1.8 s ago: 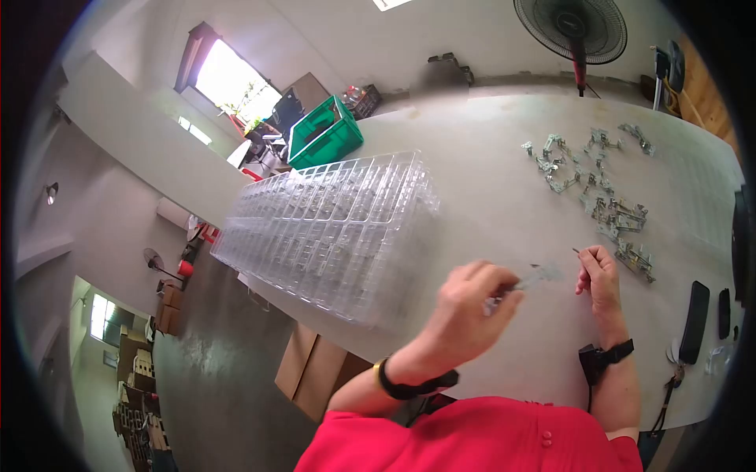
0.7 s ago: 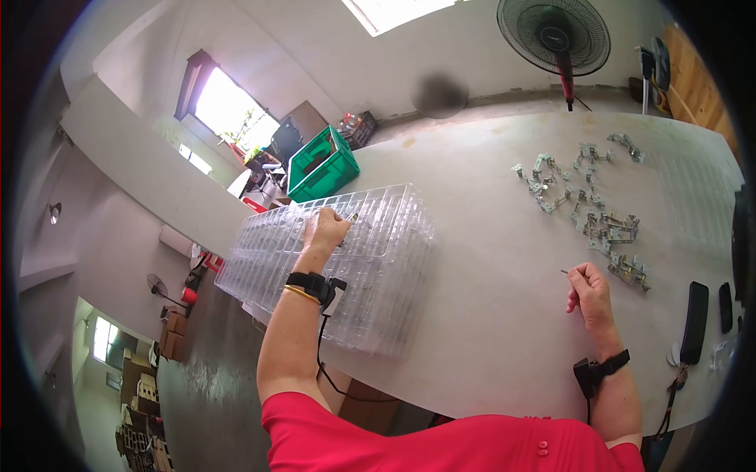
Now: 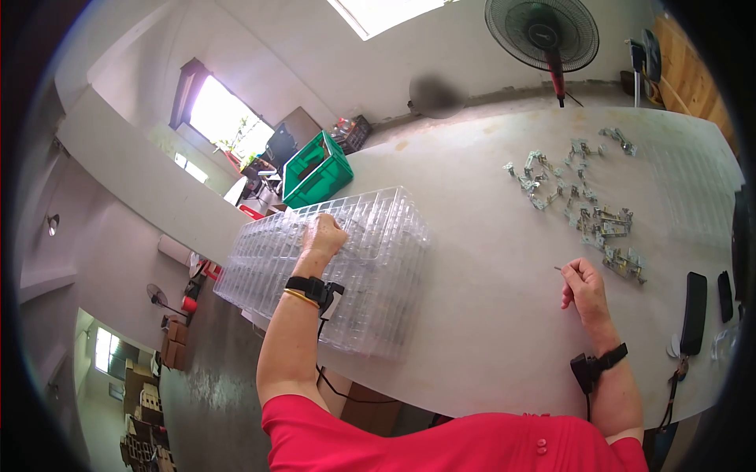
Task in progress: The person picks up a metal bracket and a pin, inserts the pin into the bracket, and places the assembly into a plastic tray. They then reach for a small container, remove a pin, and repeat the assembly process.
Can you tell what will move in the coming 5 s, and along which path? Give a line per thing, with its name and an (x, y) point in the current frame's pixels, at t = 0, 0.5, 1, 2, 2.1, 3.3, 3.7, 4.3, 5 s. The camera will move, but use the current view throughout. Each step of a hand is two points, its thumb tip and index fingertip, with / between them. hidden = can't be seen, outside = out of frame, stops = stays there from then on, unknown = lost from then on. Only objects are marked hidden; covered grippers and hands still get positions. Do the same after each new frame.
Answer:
metal bracket: hidden hidden hidden (626, 248) (617, 242) (520, 267) (523, 265) (522, 262) (528, 271)
thin metal pin: (558, 269) (553, 272) (550, 287) (542, 318) (542, 318) (535, 251) (540, 253) (542, 257) (543, 264)
left hand: (340, 235)/(340, 235) (366, 225)/(352, 229) (600, 290)/(589, 282) (614, 258)/(613, 247) (606, 250)/(604, 242) (515, 274)/(524, 272) (515, 273)/(523, 267) (514, 273)/(518, 258) (519, 274)/(529, 260)
right hand: (566, 266)/(566, 274) (560, 271)/(559, 276) (550, 288)/(548, 291) (548, 316)/(549, 315) (550, 316)/(551, 315) (546, 255)/(549, 255) (545, 257)/(549, 255) (545, 261)/(548, 255) (549, 267)/(545, 266)

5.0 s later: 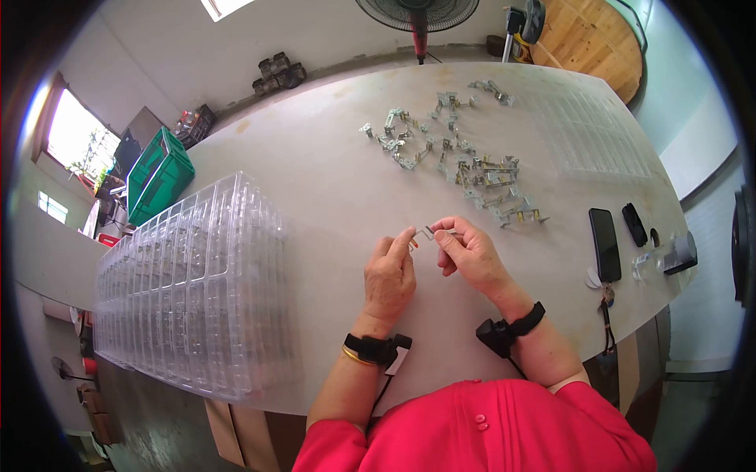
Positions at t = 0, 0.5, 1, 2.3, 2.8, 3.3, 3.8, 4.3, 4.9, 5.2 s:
metal bracket: (413, 241) (421, 244) (416, 238) (425, 246) (435, 251) (425, 245) (413, 242) (409, 244) (412, 242) (420, 245)
thin metal pin: (430, 230) (436, 237) (457, 216) (438, 231) (446, 226) (437, 236) (420, 259) (431, 235) stops
left hand: (403, 247)/(412, 228) (410, 255)/(419, 234) (409, 249)/(415, 235) (409, 250)/(421, 236) (413, 253)/(428, 238) (412, 248)/(414, 227) (409, 243)/(406, 232) (403, 248)/(405, 230) (405, 250)/(412, 233) (408, 253)/(417, 236)
right hand: (439, 232)/(432, 232) (442, 238)/(439, 240) (458, 221)/(454, 223) (448, 236)/(436, 239) (447, 230)/(443, 237) (439, 245)/(441, 242) (429, 269)/(429, 261) (438, 244)/(439, 240) stops

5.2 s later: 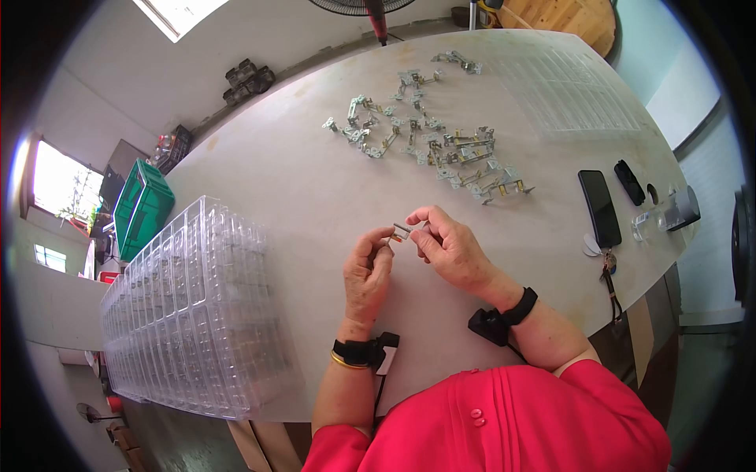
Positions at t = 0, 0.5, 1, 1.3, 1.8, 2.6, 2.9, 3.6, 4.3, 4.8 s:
metal bracket: (395, 238) (399, 243) (380, 239) (382, 239) (394, 238) (411, 249) (401, 241) (415, 238) (395, 225) (402, 228)
thin metal pin: (402, 228) (401, 233) (404, 226) (404, 229) (405, 228) (410, 224) (409, 223) (421, 208) (408, 222) (406, 234)
left hand: (384, 248)/(391, 230) (391, 254)/(397, 236) (371, 246)/(375, 232) (372, 246)/(376, 232) (384, 249)/(388, 233) (406, 261)/(401, 238) (401, 252)/(390, 229) (408, 253)/(406, 240) (395, 247)/(388, 232) (398, 249)/(394, 236)
right hand: (415, 233)/(414, 226) (413, 236)/(414, 235) (415, 233)/(417, 234) (416, 235)/(418, 234) (419, 234)/(415, 232) (417, 226)/(414, 230) (417, 224)/(414, 230) (431, 210)/(425, 215) (419, 229)/(421, 227) (418, 235)/(421, 235)

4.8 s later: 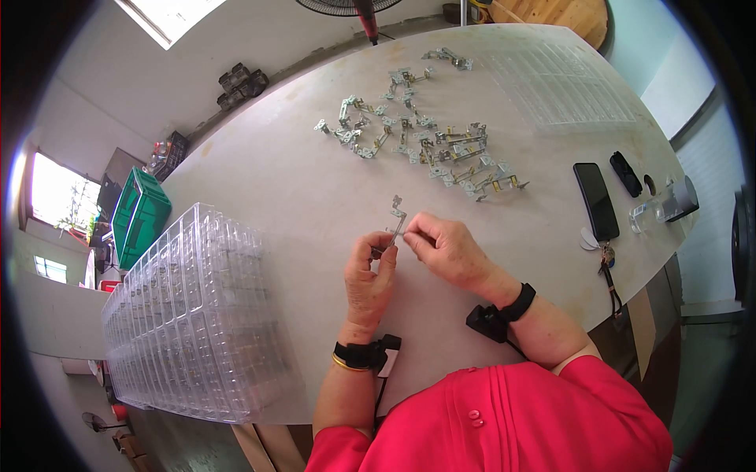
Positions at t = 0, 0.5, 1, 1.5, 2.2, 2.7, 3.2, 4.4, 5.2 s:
metal bracket: (396, 228) (395, 229) (377, 235) (380, 244) (387, 267) (292, 350) (173, 378) (192, 359) hidden
thin metal pin: (399, 234) (398, 236) (413, 212) (413, 212) (413, 211) (412, 211) (412, 212) stops
left hand: (393, 249)/(387, 236) (390, 248)/(385, 236) (380, 241)/(375, 241) (369, 250)/(352, 246) (383, 281)/(373, 279) (302, 371)/(285, 365) (187, 389)/(181, 388) (194, 370)/(190, 372) (408, 322)/(396, 319)
right hand: (411, 235)/(414, 235) (410, 240)/(413, 240) (422, 219)/(422, 225) (422, 218)/(422, 224) (420, 215)/(423, 222) (419, 215)/(423, 222) (419, 215)/(423, 223) (419, 218)/(422, 225) (417, 222)/(417, 227)

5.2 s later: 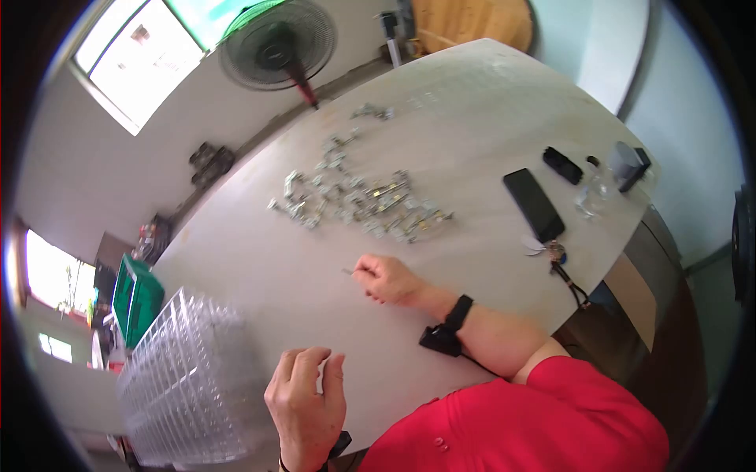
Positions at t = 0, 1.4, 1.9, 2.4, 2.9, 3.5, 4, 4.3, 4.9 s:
metal bracket: (430, 223) (427, 222) (372, 236) (332, 279) (342, 291) (328, 292) (333, 290) (340, 292) (348, 294)
left hand: (334, 358)/(324, 357) (414, 222)/(408, 220) (363, 243)/(363, 245) (320, 292)/(322, 284) (331, 300)/(333, 297) (318, 296)/(322, 291) (325, 297)/(326, 293) (333, 300)/(333, 295) (337, 301)/(338, 297)
right hand: (355, 275)/(358, 279) (360, 292)/(358, 281) (362, 277)/(357, 277) (357, 263)/(358, 268) (354, 264)/(353, 268) (350, 279)/(351, 282) (351, 281)/(350, 280) (349, 281)/(345, 280) (351, 268)/(353, 268)

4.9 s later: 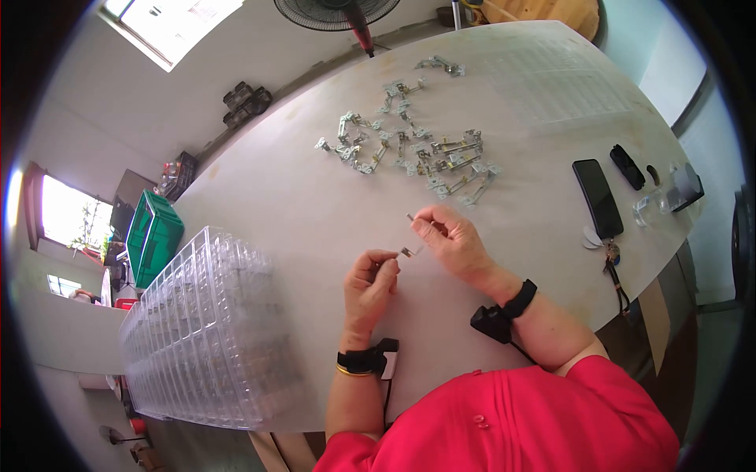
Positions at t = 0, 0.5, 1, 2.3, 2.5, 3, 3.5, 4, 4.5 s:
metal bracket: (403, 254) (374, 250) (386, 249) (395, 256) (395, 255) (386, 248) (385, 261) (397, 268) (387, 262)
thin metal pin: (411, 218) (398, 235) (399, 236) (408, 224) (401, 244) (404, 230) (398, 235) hidden hidden
left hand: (391, 261)/(392, 256) (364, 254)/(368, 250) (377, 257)/(378, 253) (384, 260)/(385, 261) (383, 259)/(385, 261) (366, 259)/(379, 234) (372, 258)/(383, 247) (383, 260)/(399, 250) (371, 256)/(385, 249)
right hand: (416, 225)/(417, 226) (407, 240)/(409, 244) (411, 241)/(411, 244) (413, 229)/(411, 230) (409, 245)/(406, 244) (409, 233)/(406, 237) (405, 241)/(403, 242) (402, 257)/(383, 233) (518, 218)/(522, 197)

